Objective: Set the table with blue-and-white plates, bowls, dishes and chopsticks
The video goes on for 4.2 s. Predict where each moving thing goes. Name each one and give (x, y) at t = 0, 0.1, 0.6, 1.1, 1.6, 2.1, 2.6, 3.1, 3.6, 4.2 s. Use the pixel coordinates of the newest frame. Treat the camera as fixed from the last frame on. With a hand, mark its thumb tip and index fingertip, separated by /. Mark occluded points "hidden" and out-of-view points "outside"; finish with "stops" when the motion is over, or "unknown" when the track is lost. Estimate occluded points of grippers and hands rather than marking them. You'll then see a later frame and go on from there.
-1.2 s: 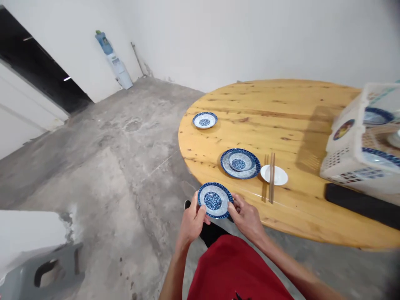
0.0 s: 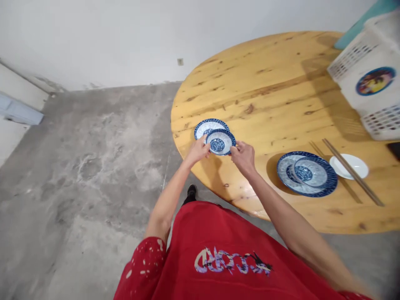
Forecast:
blue-and-white patterned bowl: (220, 142) (219, 137) (216, 132) (214, 132) (212, 132) stops
left hand: (208, 145)/(209, 136) (207, 140)/(209, 134) (203, 132)/(207, 129) (202, 131)/(206, 130) (201, 130)/(206, 130) (202, 130)/(205, 130) (200, 123)/(200, 124) (223, 139)/(226, 137) (381, 282)/(381, 278) outside
right hand: (232, 149)/(228, 147) (229, 145)/(227, 143) (225, 138)/(227, 134) (221, 139)/(220, 138) (219, 139)/(218, 139) (220, 139)/(218, 138) (225, 138)/(226, 139) (234, 187)/(230, 181) (356, 290)/(325, 266) outside

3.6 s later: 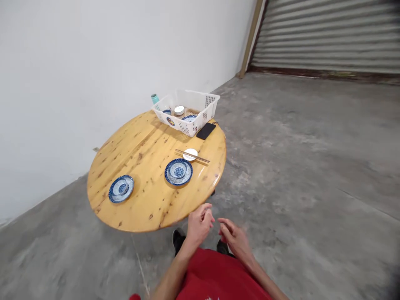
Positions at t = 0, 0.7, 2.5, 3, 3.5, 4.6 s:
blue-and-white patterned plate: (190, 119) (190, 119) (194, 123) (193, 93) (222, 149) (150, 286)
left hand: (208, 211)/(213, 208) (236, 168)/(239, 167) unknown
right hand: (218, 224)/(214, 223) (250, 184)/(247, 188) (199, 119)/(201, 119) unknown

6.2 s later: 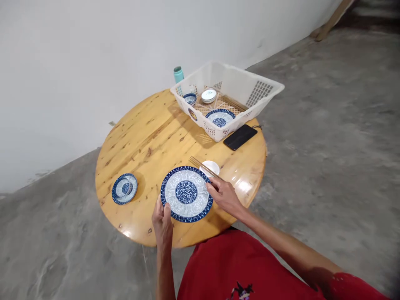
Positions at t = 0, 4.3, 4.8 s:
blue-and-white patterned plate: (186, 193) (224, 119) (224, 119)
small white dish: (209, 95) (174, 112) (180, 162)
left hand: (167, 201)/(166, 191) (169, 121)/(168, 118) (181, 171)/(177, 172)

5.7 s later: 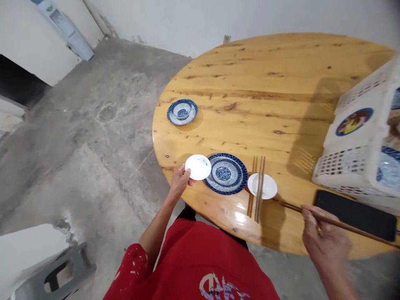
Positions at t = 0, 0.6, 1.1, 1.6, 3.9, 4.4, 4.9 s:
small white dish: (198, 167) (175, 163) (206, 173) (209, 171) (192, 145) (192, 135) (192, 132)
pair of wooden chopsticks: (338, 223) (341, 233) outside outside hidden hidden hidden
left hand: (192, 170)/(193, 170) (172, 164)/(173, 163) (193, 173)/(193, 169) (195, 169)/(195, 167) (191, 147)/(191, 149) (190, 138)/(191, 140) (188, 134)/(188, 134)
right hand: (307, 210)/(299, 208) (314, 221)/(307, 212) outside outside unknown

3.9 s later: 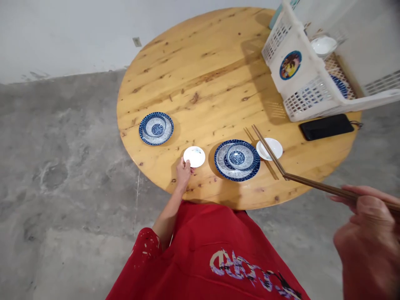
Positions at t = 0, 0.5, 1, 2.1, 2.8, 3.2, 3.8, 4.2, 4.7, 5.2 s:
small white dish: (194, 157) (187, 147) (183, 144) (180, 140) stops
pair of wooden chopsticks: hidden hidden hidden (180, 148) (171, 144) (172, 147) (177, 142) (178, 140) stops
left hand: (190, 158)/(191, 159) (183, 150)/(184, 151) (177, 147)/(177, 147) (175, 155)/(176, 160) (173, 160)/(172, 164) (174, 162)/(173, 166) (176, 157)/(176, 161) (177, 153)/(177, 158) (168, 153)/(169, 156) (174, 163)/(173, 157)

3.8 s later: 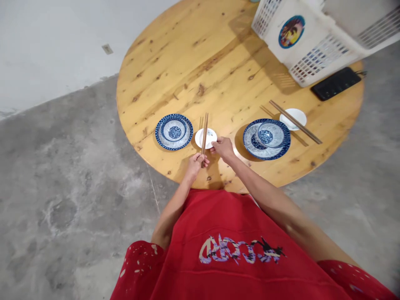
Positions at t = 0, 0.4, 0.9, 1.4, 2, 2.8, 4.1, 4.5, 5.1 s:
blue-and-white patterned plate: (347, 36) (347, 36) (347, 36) (347, 36) (347, 36) (347, 36) (328, 45) outside outside
left hand: (205, 155)/(206, 159) (204, 151)/(205, 156) (195, 153)/(196, 156) (215, 162)/(208, 156) (390, 183)/(382, 179) outside unknown
right hand: (212, 144)/(210, 143) (212, 142)/(211, 144) (226, 153)/(224, 157) (251, 175)/(247, 178) outside/(372, 208) outside (339, 48)/(348, 46) unknown

